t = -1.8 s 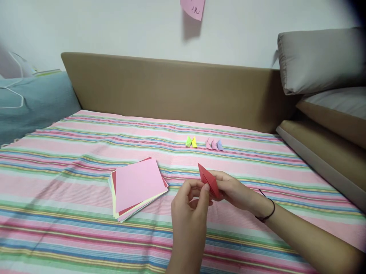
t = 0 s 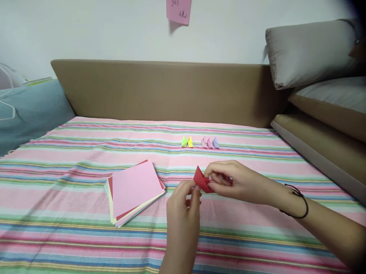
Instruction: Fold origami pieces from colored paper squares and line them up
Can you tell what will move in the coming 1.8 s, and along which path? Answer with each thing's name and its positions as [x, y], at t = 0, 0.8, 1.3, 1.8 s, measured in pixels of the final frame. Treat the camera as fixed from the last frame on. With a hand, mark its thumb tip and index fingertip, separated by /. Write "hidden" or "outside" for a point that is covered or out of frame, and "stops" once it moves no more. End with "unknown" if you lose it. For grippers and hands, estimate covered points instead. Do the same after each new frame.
red origami piece: [203, 181] [223, 143] [221, 144] hidden
left hand: [199, 186]/[207, 185] [203, 187]/[205, 189] [204, 189]/[207, 192] [203, 187]/[206, 193]
right hand: [208, 184]/[210, 188] [223, 140]/[223, 141] [222, 140]/[221, 142] unknown

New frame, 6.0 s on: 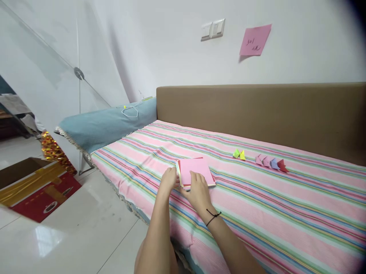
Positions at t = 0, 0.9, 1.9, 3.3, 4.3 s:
left hand: [179, 166]/[177, 166] [177, 177]/[179, 174] [183, 173]/[184, 173] [179, 176]/[182, 174] [183, 175]/[184, 171]
right hand: [182, 185]/[189, 171] [199, 173]/[198, 181] [193, 176]/[192, 177] [187, 186]/[188, 180] [200, 173]/[196, 177]

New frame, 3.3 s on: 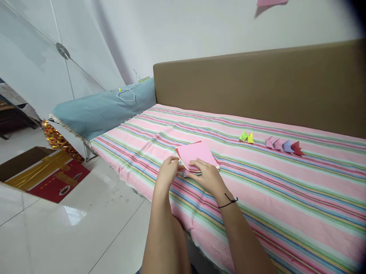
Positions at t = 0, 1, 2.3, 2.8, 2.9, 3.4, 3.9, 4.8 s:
pink-topped paper stack: [197, 155] [200, 152] [242, 143] [243, 143] [243, 143] [243, 144] [241, 143] [240, 145]
blue-topped paper stack: hidden [190, 167] [197, 153] [198, 154] [198, 154] [196, 151] stops
left hand: [178, 163]/[181, 160] [182, 162]/[184, 158] [197, 163]/[192, 159] [199, 167]/[192, 162] [199, 168]/[192, 162] [194, 161]/[197, 149] [193, 160]/[197, 157] [194, 162]/[202, 157]
right hand: [187, 173]/[188, 166] [201, 159]/[196, 163] [256, 148]/[254, 144] [256, 148]/[254, 144] [257, 148]/[254, 144] [257, 148]/[254, 145] [255, 148]/[253, 144] [254, 148]/[251, 145]

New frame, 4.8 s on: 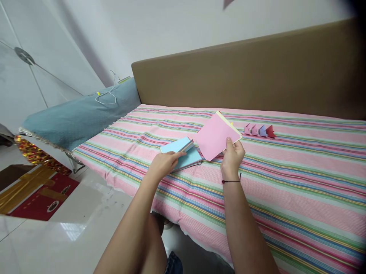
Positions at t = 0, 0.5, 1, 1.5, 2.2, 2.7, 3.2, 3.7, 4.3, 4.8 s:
pink-topped paper stack: [218, 136] [218, 136] [218, 137] [218, 136] [218, 136] [220, 137] [221, 137] [221, 136] [215, 136] [196, 130]
blue-topped paper stack: [176, 147] [176, 146] [177, 147] [178, 147] [178, 147] [179, 146] [179, 146] [179, 147] [175, 141] [130, 133]
left hand: [177, 158]/[185, 153] [179, 164]/[184, 153] [175, 158]/[185, 151] [179, 165]/[187, 157] [174, 163]/[187, 156] [174, 159]/[184, 153] [173, 158]/[184, 149] [179, 163]/[184, 158] [169, 155]/[174, 148] [133, 147]/[130, 137]
right hand: [229, 138]/[227, 135] [229, 138]/[227, 135] [229, 138]/[227, 134] [229, 138]/[227, 134] [229, 137]/[227, 134] [230, 137]/[227, 135] [230, 137]/[228, 135] [230, 137]/[228, 135] [227, 137]/[224, 137] [216, 130]/[213, 134]

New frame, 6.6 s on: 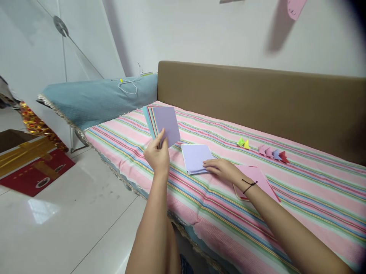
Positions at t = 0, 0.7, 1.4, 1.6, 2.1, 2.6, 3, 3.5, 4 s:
blue-topped paper stack: [163, 126] [167, 126] [163, 126] [164, 127] [164, 127] [164, 128] [193, 132] [199, 154] [198, 150]
purple paper sheets: [198, 158] [257, 142] [195, 159] [197, 153] [196, 154] [199, 152] [258, 141] [306, 204] [313, 211]
left hand: [165, 139]/[162, 130] [169, 140]/[167, 130] [165, 140]/[162, 130] [166, 140]/[163, 130] [165, 140]/[162, 130] [165, 140]/[162, 130] [186, 147]/[193, 140] [202, 173]/[202, 168] [196, 163]/[204, 161]
right hand: [206, 169]/[202, 168] [276, 154]/[275, 137] [201, 164]/[197, 165] [207, 158]/[198, 146] [198, 166]/[195, 165] [203, 156]/[206, 160] [275, 141]/[308, 124] [330, 223]/[322, 217] [337, 245]/[313, 224]

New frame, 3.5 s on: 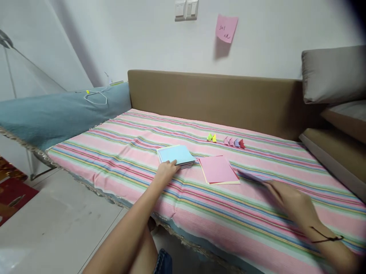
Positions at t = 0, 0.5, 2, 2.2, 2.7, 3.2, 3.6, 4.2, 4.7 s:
pink-topped paper stack: [218, 170] [218, 170] [218, 170] [218, 170] [218, 170] [218, 170] [218, 170] [220, 166] [222, 154]
blue-topped paper stack: [176, 155] [174, 152] [172, 147] [171, 143] [158, 123] [287, 188] [279, 221] [277, 224] [277, 224]
purple paper sheets: [255, 178] [261, 183] [196, 135] [191, 155] [222, 158] [290, 230] [258, 216] stops
left hand: [178, 171]/[178, 167] [171, 163]/[179, 160] [166, 157]/[172, 152] [165, 156]/[170, 150] [158, 143]/[162, 136] [282, 205]/[282, 204] [290, 262]/[314, 264] unknown
right hand: [268, 188]/[264, 185] [276, 204]/[261, 193] [211, 144]/[204, 137] [206, 155]/[196, 151] [241, 169]/[227, 159] [303, 248]/[298, 228] [355, 255]/[340, 246] [227, 162]/[227, 160] [234, 158]/[232, 154]

